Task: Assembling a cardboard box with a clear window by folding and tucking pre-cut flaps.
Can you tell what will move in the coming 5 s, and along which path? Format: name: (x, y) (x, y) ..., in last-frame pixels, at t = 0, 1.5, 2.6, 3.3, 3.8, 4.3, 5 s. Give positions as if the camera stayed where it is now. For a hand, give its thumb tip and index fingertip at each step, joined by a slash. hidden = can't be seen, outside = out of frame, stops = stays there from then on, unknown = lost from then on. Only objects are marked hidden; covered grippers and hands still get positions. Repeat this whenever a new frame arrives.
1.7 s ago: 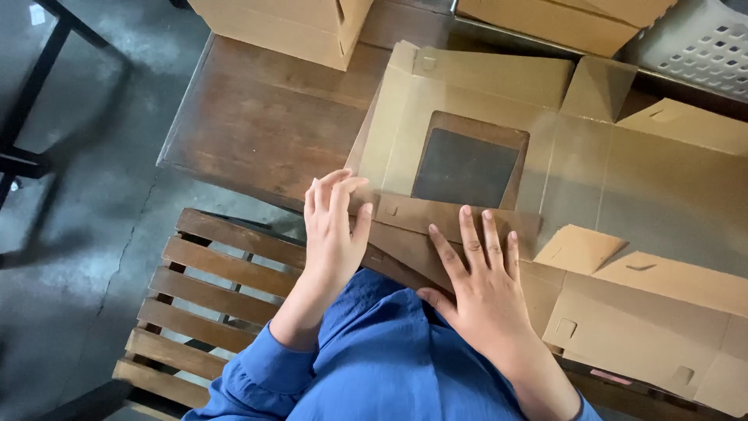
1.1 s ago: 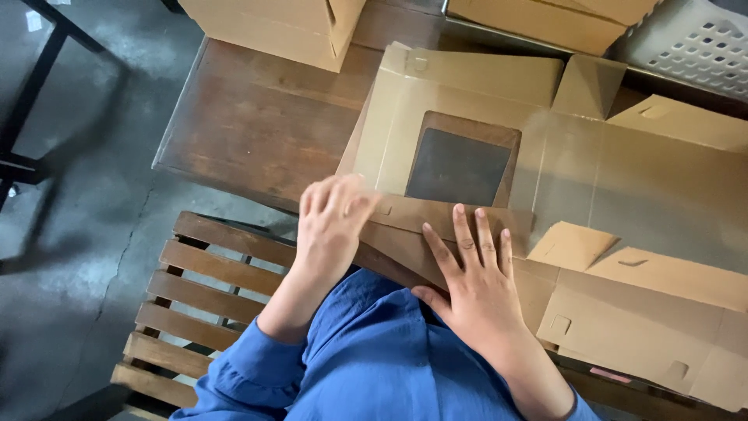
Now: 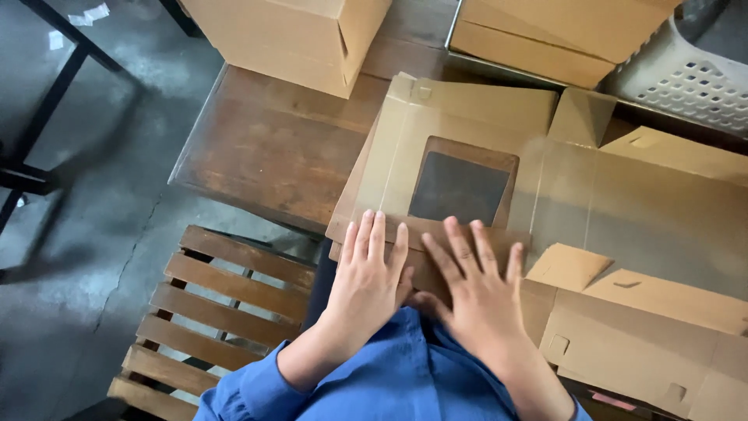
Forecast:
flat cardboard box blank with clear window: (563, 196) (550, 189) (552, 194) (546, 187) (549, 187) (549, 193) (547, 187)
left hand: (410, 264)/(404, 227) (430, 281)/(421, 235) (535, 291)/(526, 213) (513, 271)/(536, 236) stops
right hand: (415, 297)/(427, 234) (473, 292)/(505, 234) (538, 277)/(578, 229) (559, 265)/(591, 226) (641, 282)/(672, 248) (728, 310)/outside (703, 274)/outside

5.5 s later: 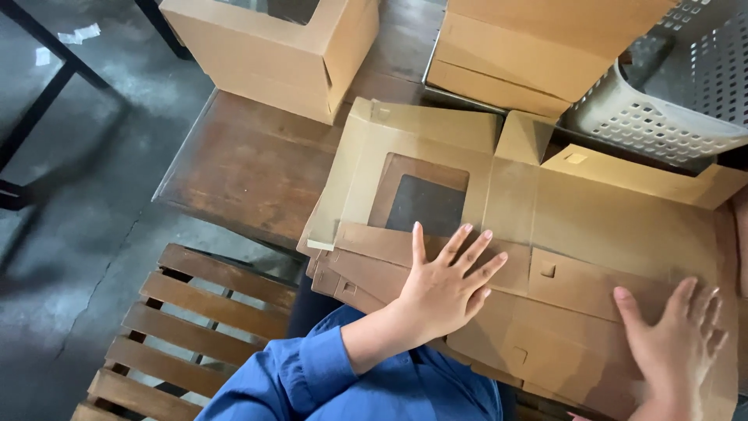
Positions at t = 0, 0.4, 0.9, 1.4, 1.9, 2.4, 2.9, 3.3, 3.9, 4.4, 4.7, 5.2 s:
left hand: (490, 289)/(506, 254) (494, 299)/(515, 266) (501, 343)/(513, 261) (500, 351)/(509, 258) (504, 339)/(519, 278) (517, 273)/(517, 265) (513, 286)/(521, 256) (504, 298)/(552, 304) (511, 297)/(549, 295) (514, 301)/(547, 298) (513, 301)/(548, 296) (505, 295)/(543, 298)
right hand: (623, 287)/(700, 279) (662, 288)/(722, 288) (549, 281)/(594, 253) (489, 307)/(496, 266) (635, 272)/(667, 240) (720, 175)/outside (704, 199)/(688, 203) (669, 199)/(673, 190) (699, 211)/(684, 190) (609, 213)/(634, 195) (548, 209)/(582, 177) (550, 196)/(574, 172)

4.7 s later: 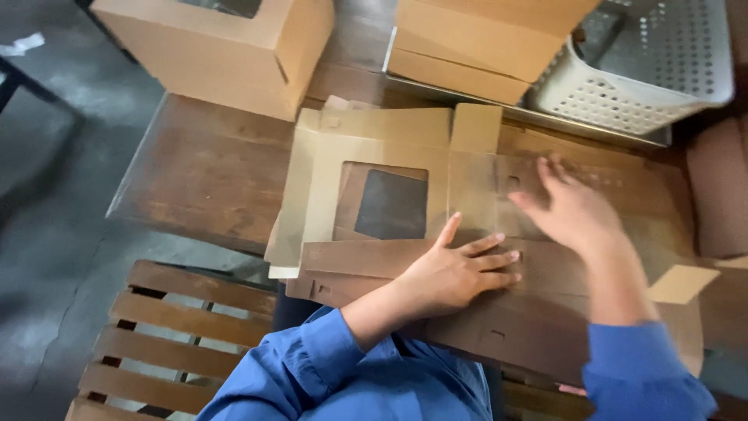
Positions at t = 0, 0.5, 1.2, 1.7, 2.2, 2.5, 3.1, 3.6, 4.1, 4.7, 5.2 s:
flat cardboard box blank with clear window: (477, 201) (476, 205) (479, 204) (478, 206) (475, 207) (476, 205) (474, 210) (473, 212) (472, 210) (466, 223) (480, 226)
left hand: (486, 285)/(518, 277) (478, 280)/(515, 279) (486, 286)/(520, 278) (481, 281)/(517, 280) (483, 282)/(515, 279) (484, 282)/(516, 278) (479, 281)/(507, 280) (453, 331)/(466, 273) (450, 334)/(464, 270) (436, 322)/(442, 269) (451, 331)/(460, 279)
right hand: (511, 192)/(542, 158) (513, 179)/(535, 153) (570, 161)/(626, 148) (504, 172)/(536, 141) (515, 146)/(482, 155) (477, 186)/(471, 156) (421, 160)/(457, 114) (489, 128)/(460, 115) (367, 211)/(378, 154) (303, 201)/(321, 141) (329, 159)/(358, 121)

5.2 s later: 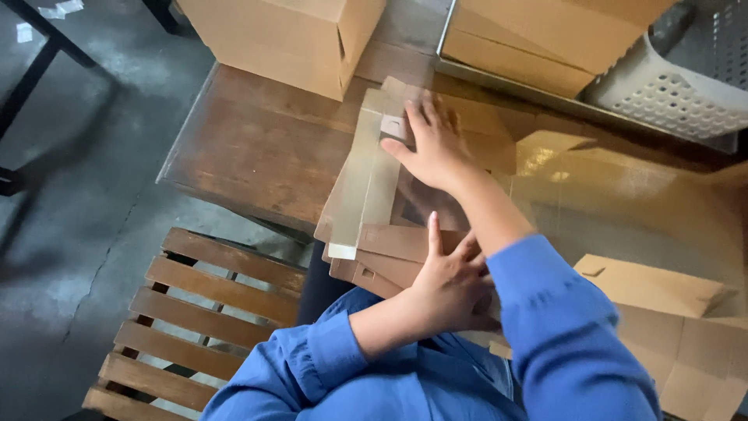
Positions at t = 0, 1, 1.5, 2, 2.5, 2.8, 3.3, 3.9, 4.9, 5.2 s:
flat cardboard box blank with clear window: (532, 220) (531, 222) (533, 211) (531, 202) (531, 216) (534, 215) (534, 215) (538, 212) (540, 211) (543, 218)
left hand: (491, 323)/(503, 272) (490, 302)/(497, 254) (366, 258)/(363, 242) (344, 248)/(327, 213) (342, 236)/(339, 201) (361, 220)/(344, 182) (396, 258)/(394, 226) (410, 299)/(388, 253) (408, 325)/(391, 251) (405, 319)/(388, 261)
right hand: (379, 140)/(409, 103) (359, 152)/(373, 95) (399, 116)/(398, 121) (401, 204)/(403, 188) (396, 321)/(394, 266) (377, 283)/(388, 224) (417, 263)/(409, 228) (360, 244)/(370, 192) (340, 192)/(372, 138) (320, 255)/(355, 202)

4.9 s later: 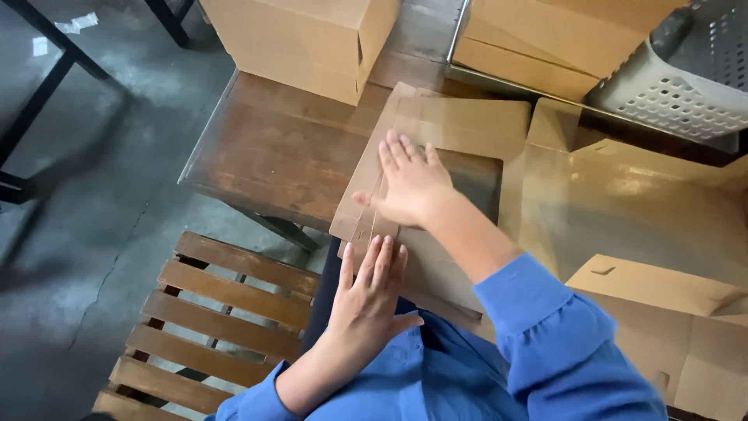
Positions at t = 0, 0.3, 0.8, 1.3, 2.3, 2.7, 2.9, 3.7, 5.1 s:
flat cardboard box blank with clear window: (547, 208) (550, 214) (546, 210) (543, 208) (549, 214) (548, 210) (547, 208) (549, 198) (531, 201)
left hand: (419, 323)/(402, 249) (415, 317)/(400, 258) (414, 313)/(393, 259) (409, 306)/(392, 246) (390, 284)/(360, 218) (386, 233)/(376, 204) (379, 222)/(387, 205) (477, 289)/(475, 240) (465, 299)/(467, 234)
right hand: (354, 192)/(383, 141) (334, 252)/(367, 202) (350, 237)/(382, 189) (358, 157)/(403, 113) (422, 331)/(417, 295) (379, 305)/(395, 235) (374, 307)/(391, 233) (478, 298)/(513, 240) (612, 263)/(645, 234)

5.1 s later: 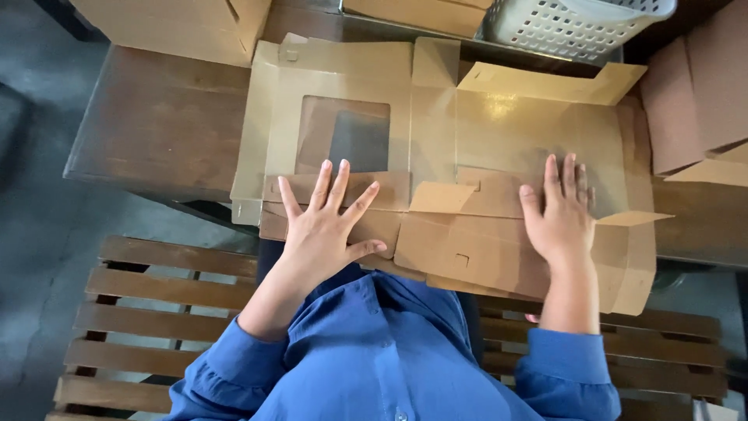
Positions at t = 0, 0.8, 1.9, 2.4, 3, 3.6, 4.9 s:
flat cardboard box blank with clear window: (436, 143) (436, 149) (433, 148) (434, 153) (431, 164) (423, 173) (429, 165)
left hand: (386, 247)/(378, 184) (379, 251)/(371, 188) (470, 202)/(468, 157) (484, 313)/(495, 263) (501, 165)/(508, 110) (498, 173)/(505, 119) (487, 276)/(505, 249)
right hand: (518, 190)/(546, 159) (570, 197)/(599, 164) (633, 205)/(631, 209) (624, 198)/(643, 178) (628, 210)/(637, 173) (523, 181)/(537, 133) (657, 237)/(679, 201)

